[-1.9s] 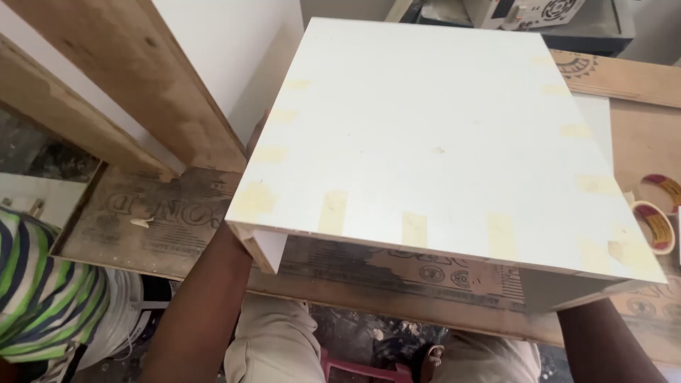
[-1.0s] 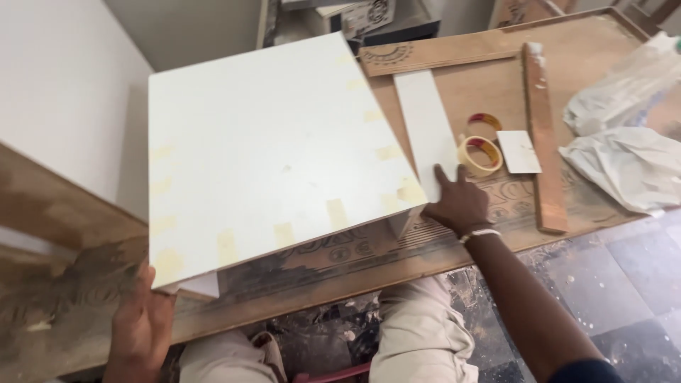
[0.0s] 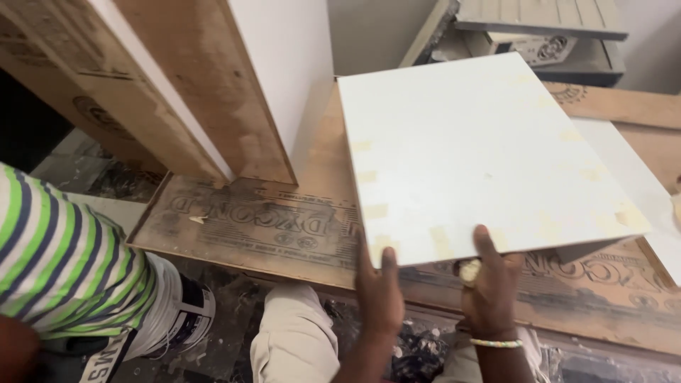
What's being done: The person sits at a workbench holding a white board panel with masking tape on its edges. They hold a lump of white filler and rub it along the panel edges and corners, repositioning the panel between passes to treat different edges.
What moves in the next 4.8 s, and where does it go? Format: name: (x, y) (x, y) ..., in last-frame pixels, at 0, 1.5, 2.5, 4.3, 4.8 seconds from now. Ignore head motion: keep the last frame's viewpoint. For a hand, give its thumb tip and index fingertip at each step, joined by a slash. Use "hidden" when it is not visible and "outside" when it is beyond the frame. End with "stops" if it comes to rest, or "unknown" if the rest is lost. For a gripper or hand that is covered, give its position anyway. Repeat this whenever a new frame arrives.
white-topped wooden drawer box: (473, 165) (454, 160) (426, 97) stops
large white panel with taped edges: hidden hidden outside (411, 162) (449, 238)
crumpled wad of masking tape: (469, 271) hidden outside hidden hidden
left hand: (389, 250)/(361, 228) (327, 178)/(321, 185) (351, 381)/(366, 380) (162, 137)/(200, 118) (237, 191)/(248, 168)
right hand: (489, 239)/(479, 247) (571, 197)/(567, 174) outside unknown

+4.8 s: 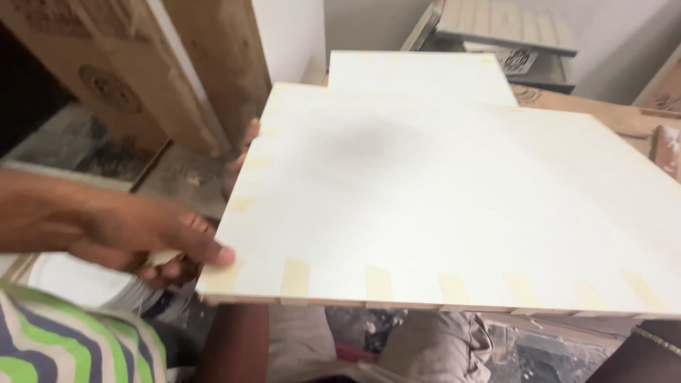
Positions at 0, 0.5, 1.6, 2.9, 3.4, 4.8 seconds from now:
large white panel with taped edges: (436, 197) (482, 215) (435, 161) stops
crumpled wad of masking tape: hidden hidden (342, 360) (345, 321) (346, 319) hidden
left hand: (263, 139)/(275, 119) (291, 182)/(316, 187) (326, 328)/(333, 326) (342, 298)/(349, 298) (344, 296)/(351, 299) (351, 287)/(355, 287)

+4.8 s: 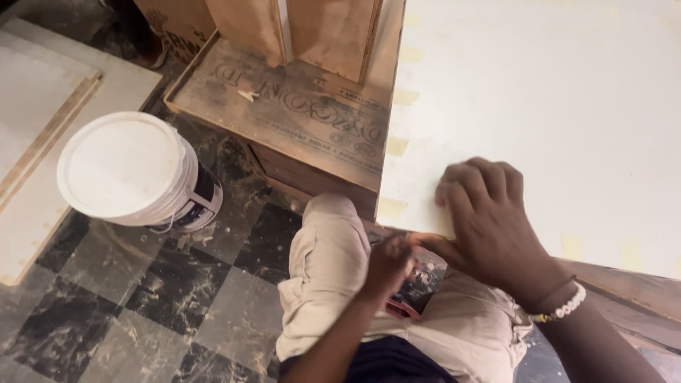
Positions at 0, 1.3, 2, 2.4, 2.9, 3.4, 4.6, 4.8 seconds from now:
crumpled wad of masking tape: hidden (435, 288) (436, 281) (424, 278) (417, 277) (423, 280) (441, 284) (470, 295)
left hand: (410, 239)/(411, 239) (439, 244)/(452, 259) (452, 242)/(446, 266) (429, 233)/(425, 249) (421, 266)/(423, 265) (424, 272)/(437, 262) (447, 261)/(450, 272) (475, 253)/(474, 275)
right hand: (412, 242)/(449, 199) (469, 217)/(474, 213) (458, 286)/(462, 282) (495, 245)/(549, 207) (471, 230)/(507, 195) (505, 208)/(506, 197) (542, 215)/(539, 208) (533, 227)/(536, 209)

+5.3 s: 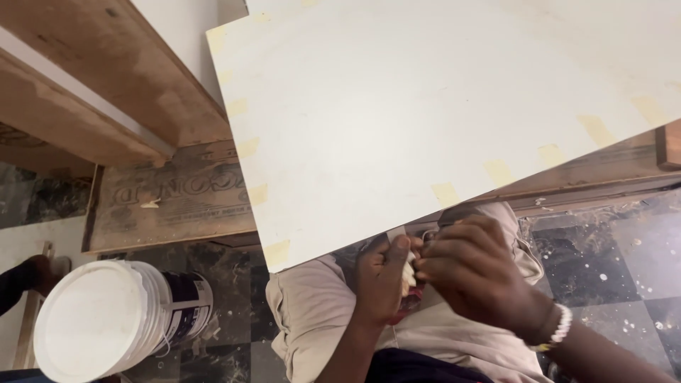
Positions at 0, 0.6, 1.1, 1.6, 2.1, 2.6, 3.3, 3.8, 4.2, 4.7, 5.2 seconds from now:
crumpled wad of masking tape: (409, 273) (381, 278) (382, 279) (381, 278) (381, 277) (380, 277) (412, 282) (447, 250) (409, 245) (386, 271) (389, 267)
left hand: (394, 234)/(415, 242) (378, 250)/(387, 252) (376, 258)/(378, 250) (376, 256)/(377, 247) (378, 253)/(373, 242) (377, 255)/(375, 242) (410, 254)/(415, 255) (449, 219)/(458, 214) (406, 228)/(411, 240) (381, 245)/(377, 235) (385, 250)/(396, 248)
right hand: (423, 273)/(422, 259) (417, 222)/(432, 172) (429, 223)/(437, 185) (429, 223)/(446, 176) (437, 216)/(468, 182) (466, 178)/(461, 176) (464, 219)/(471, 217) (469, 248)/(475, 233) (477, 200)/(499, 153) (491, 189)/(507, 150) (505, 160)/(498, 147)

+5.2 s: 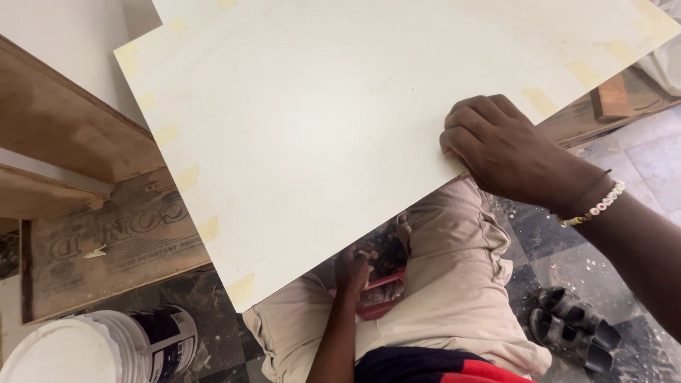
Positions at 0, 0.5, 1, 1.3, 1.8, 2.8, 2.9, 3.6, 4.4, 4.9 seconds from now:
crumpled wad of masking tape: (367, 272) (369, 274) (411, 287) (455, 223) (370, 264) (373, 277) (386, 275) (419, 253) (370, 280) (367, 278)
left hand: (360, 256)/(371, 252) (360, 256)/(369, 256) (408, 261)/(414, 265) (459, 193)/(457, 195) (372, 244)/(371, 243) (374, 243)/(368, 245) (383, 239)/(378, 239) (420, 218)/(417, 217) (370, 254)/(368, 258) (367, 255)/(365, 257)
right hand: (455, 157)/(447, 145) (453, 156)/(452, 147) (485, 201)/(493, 207) (476, 215)/(484, 204) (475, 147)/(514, 115) (522, 157)/(524, 163) (519, 170)/(522, 175) (473, 225)/(469, 216) (515, 133)/(492, 132) (516, 135)/(490, 126)

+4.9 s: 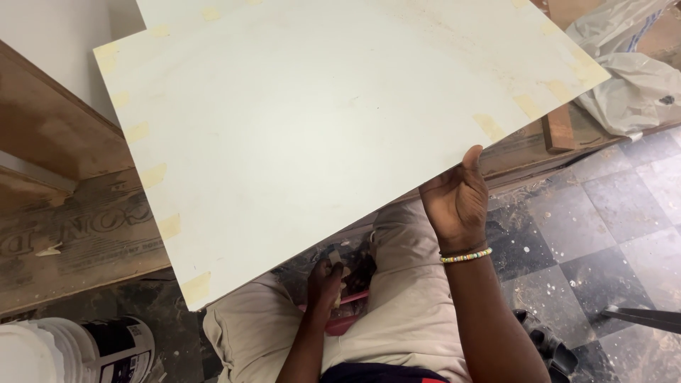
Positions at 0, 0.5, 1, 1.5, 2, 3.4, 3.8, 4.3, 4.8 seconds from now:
large white panel with taped edges: (325, 117) (325, 117) (325, 117) (325, 117) (325, 117) (325, 117) (340, 105) (348, 113) (378, 116)
crumpled wad of masking tape: (339, 287) (339, 288) (338, 289) (340, 290) (354, 283) (297, 298) (221, 328) (385, 335) (386, 324)
left hand: (341, 264)/(339, 266) (341, 264)/(338, 267) (339, 264)/(337, 268) (340, 266)/(338, 267) (350, 259)/(345, 240) (282, 264)/(288, 269) (177, 278)/(219, 256) (368, 279)/(379, 287) (398, 278)/(409, 276)
right hand: (479, 150)/(456, 141) (481, 147)/(459, 139) (467, 167)/(449, 158) (458, 158)/(451, 155) (423, 218)/(413, 225) (437, 182)/(484, 126) (460, 128)/(516, 104) (468, 121)/(485, 103) (513, 190)/(503, 185)

